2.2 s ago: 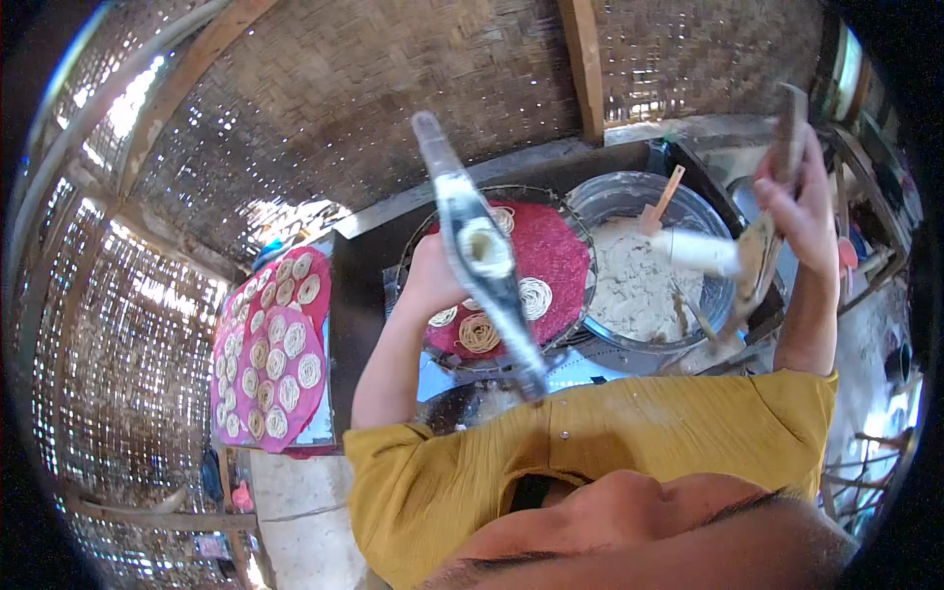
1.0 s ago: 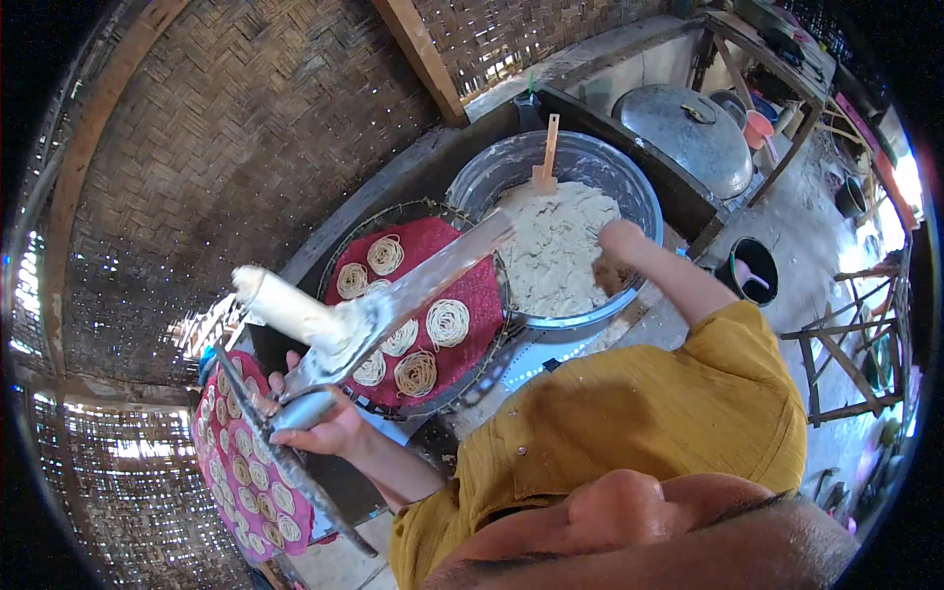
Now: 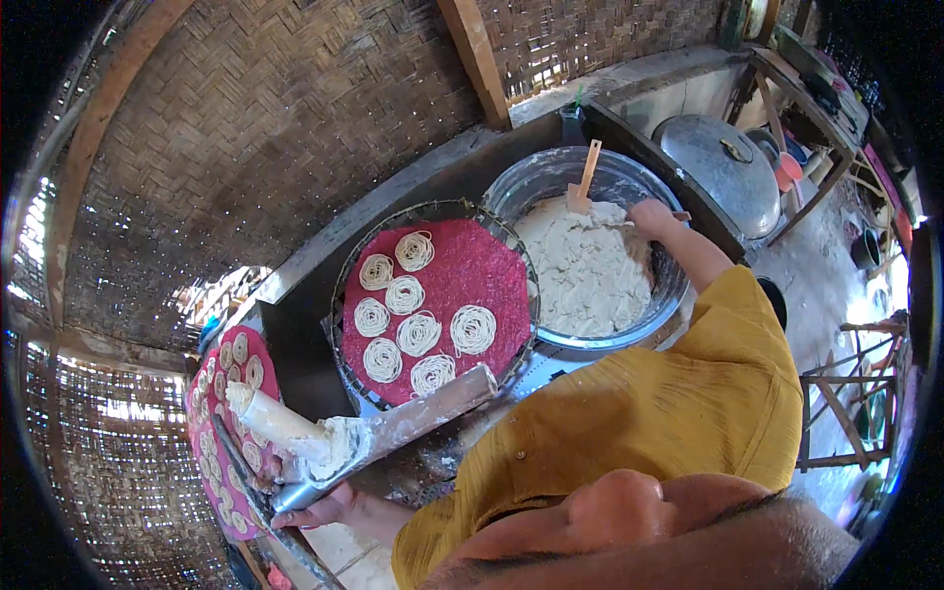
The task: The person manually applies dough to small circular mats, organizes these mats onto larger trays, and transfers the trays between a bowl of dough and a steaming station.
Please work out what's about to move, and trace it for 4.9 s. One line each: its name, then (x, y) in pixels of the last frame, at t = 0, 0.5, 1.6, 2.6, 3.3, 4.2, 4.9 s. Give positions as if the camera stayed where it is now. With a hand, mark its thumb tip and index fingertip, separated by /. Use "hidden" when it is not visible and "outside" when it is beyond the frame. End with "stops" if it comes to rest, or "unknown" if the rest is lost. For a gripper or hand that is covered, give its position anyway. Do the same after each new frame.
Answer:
dough press barrel with dark handles: (274, 503) (277, 525) (515, 280) (527, 254) (496, 244) (536, 255) (497, 212)
wooden press plunger with white piston: (355, 423) (361, 445) (562, 321) (562, 311) (547, 315) (549, 330) (575, 290)
dough-covered wooden spatula: (637, 220) (647, 226) (637, 196) (686, 205) (613, 169) (628, 224) (576, 164)
right hand: (640, 226)/(635, 222) (652, 231)/(648, 227) (681, 188)/(660, 211) (697, 177)/(710, 162) (651, 163)/(665, 144) (620, 223)/(633, 200) (622, 196)/(619, 182)

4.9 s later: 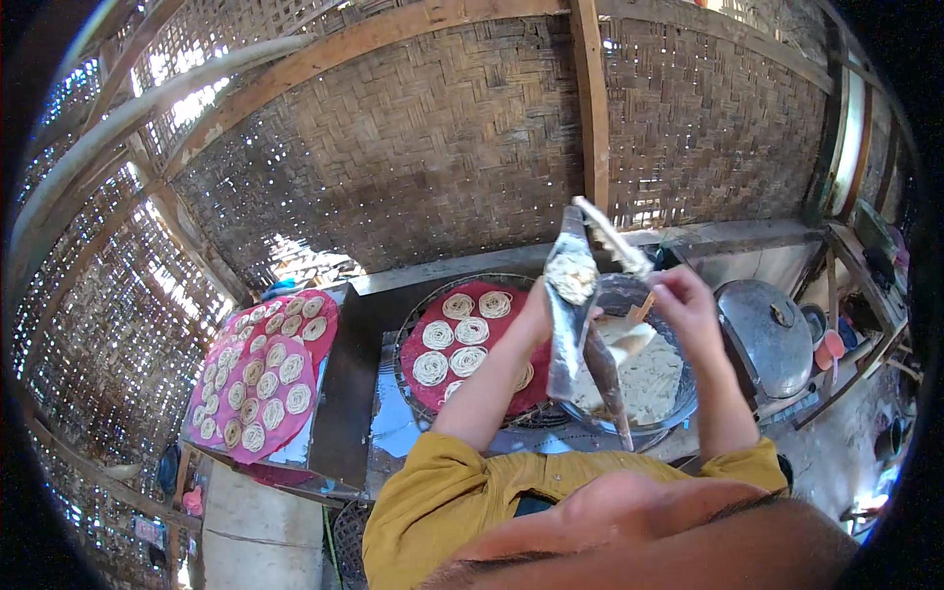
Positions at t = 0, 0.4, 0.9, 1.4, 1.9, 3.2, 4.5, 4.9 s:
dough press barrel with dark handles: (569, 288) (562, 292) (571, 302) (453, 286) (489, 325) (514, 379) (454, 355) (493, 350)
wooden press plunger with white piston: (603, 366) (600, 358) (600, 365) (547, 348) (583, 344) (516, 342) (474, 319) (535, 309)
dough-covered wooden spatula: (627, 254) (638, 273) (622, 277) (666, 333) hidden hidden hidden hidden
left hand: (590, 310)/(589, 274) (572, 297)/(569, 276) (580, 309)/(579, 286) (492, 295)/(491, 279) (510, 330)/(513, 298) (525, 393)/(514, 358) (478, 358)/(457, 330) (409, 277)/(441, 196)
right hand: (654, 292)/(656, 283) (665, 306)/(673, 300) (643, 305)/(652, 297) (691, 360)/(699, 350) (634, 336)/(576, 343) (541, 425)/(529, 345) (576, 372)/(547, 374) (608, 357)/(548, 384)

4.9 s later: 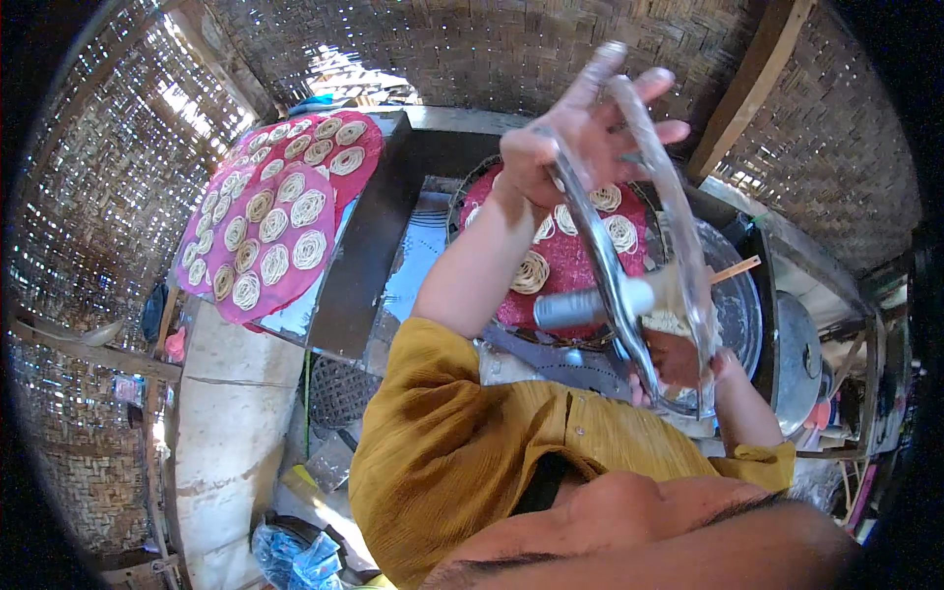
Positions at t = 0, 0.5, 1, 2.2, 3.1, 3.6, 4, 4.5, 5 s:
dough press barrel with dark handles: (614, 295) (596, 231) (579, 207) (591, 216) (632, 213) (637, 251) (630, 238) (622, 227) (633, 257)
wooden press plunger with white piston: (687, 273) (635, 208) (613, 201) (632, 230) (669, 216) (669, 241) (663, 245) (654, 238) (667, 272)
left hand: (557, 160)/(623, 63) (501, 100)/(542, 101) (470, 104)/(503, 109) (595, 199)/(606, 205) (565, 205)/(570, 169) (553, 109)/(606, 108) (538, 115)/(585, 105) (514, 98)/(571, 85) (612, 164)/(649, 179)
right hand: (720, 359)/(628, 334) (684, 264)/(639, 263) (679, 276)/(649, 261) (689, 319)/(670, 285) (706, 308)/(681, 293) (709, 304)/(683, 320) (703, 320)/(696, 324) (699, 327)/(687, 303) (707, 352)/(696, 339)

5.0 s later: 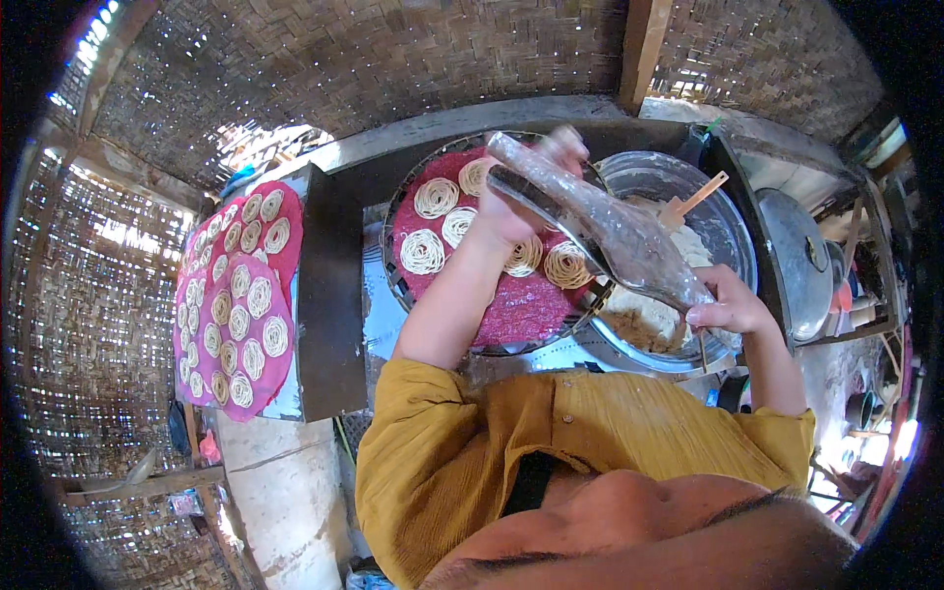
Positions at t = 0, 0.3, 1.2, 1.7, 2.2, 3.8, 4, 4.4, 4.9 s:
dough press barrel with dark handles: (578, 239) (577, 238) (552, 281) (519, 279) (491, 287) (576, 224) (550, 239) (416, 380) (437, 324)
wooden press plunger with white piston: (622, 243) (623, 241) (573, 265) (538, 280) (519, 292) (619, 243) (599, 253) (415, 361) (447, 317)
left hand: (523, 144)/(573, 143) (590, 229)/(599, 225) (381, 149)/(447, 110) (353, 193)/(388, 152) (305, 212)/(342, 160) (524, 301)/(517, 255) (495, 294)/(469, 242) (422, 363)/(410, 358) (422, 330)/(403, 322)
right hand: (691, 320)/(680, 301) (688, 320)/(675, 297) (641, 279)/(629, 322) (625, 292)/(638, 317) (621, 309)/(609, 285) (665, 310)/(658, 320) (643, 331)/(635, 331) (590, 253)/(587, 236) (573, 166)/(580, 154)

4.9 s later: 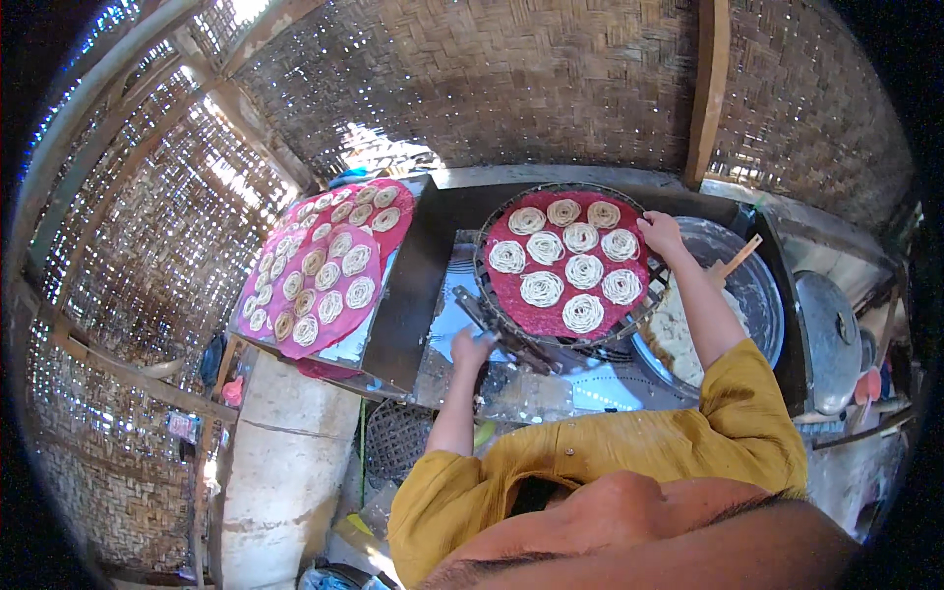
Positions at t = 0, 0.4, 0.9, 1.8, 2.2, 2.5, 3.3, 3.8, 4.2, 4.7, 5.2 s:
round pink mesh mat with dough swirls: (565, 263) (571, 263) (570, 259) (538, 263) (356, 286) (289, 286) (295, 269) stops
round woven bamboo tray: (571, 270) (571, 270) (571, 270) (571, 270) (571, 270) (571, 270) (571, 270) (566, 263) (573, 274) (712, 336) (697, 339)
left hand: (484, 337)/(468, 329) (504, 292)/(489, 288) (510, 285)/(492, 285) (457, 268)/(453, 246) (303, 301)/(304, 284) (250, 315)/(250, 304) (332, 416)/(331, 421) (514, 303)/(520, 314) (504, 311)/(496, 302) (629, 343)/(625, 342) (607, 334)/(612, 334)
right hand: (636, 222)/(644, 215) (635, 216)/(642, 211) (632, 218)/(632, 208) (623, 206)/(605, 180) (434, 204)/(421, 177) (337, 219)/(329, 203) (500, 274)/(502, 255) (706, 502)/(715, 490) (719, 552)/(726, 543) (708, 562)/(718, 553) (713, 567)/(721, 559)

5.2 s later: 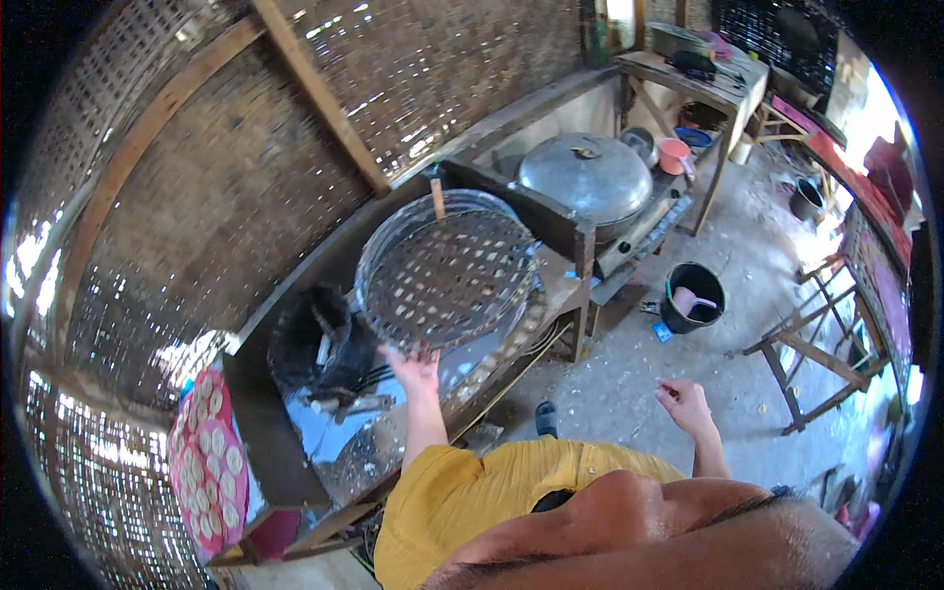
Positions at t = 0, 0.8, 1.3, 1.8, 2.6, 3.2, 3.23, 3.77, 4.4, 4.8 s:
large domed metal lid: (584, 177) (584, 177) (581, 193) (571, 148) (466, 166) (459, 181) (462, 179) (457, 172) stops
left hand: (381, 349)/(401, 344) (382, 374)/(398, 363) (426, 465)/(436, 447) (444, 479)/(449, 466) (510, 533)/(511, 525) (514, 516)/(522, 509) (508, 515)/(518, 507) (484, 473)/(485, 483) (541, 402)/(540, 408) (611, 295)/(612, 301)
right hand: (664, 391)/(665, 380) (614, 151)/(617, 152) (586, 164)/(590, 163) (567, 113)/(567, 114) (454, 109)/(457, 112) (447, 130)/(448, 125) (449, 137)/(449, 127) (611, 207)/(604, 206) (704, 421)/(705, 419) (707, 404)/(707, 404)

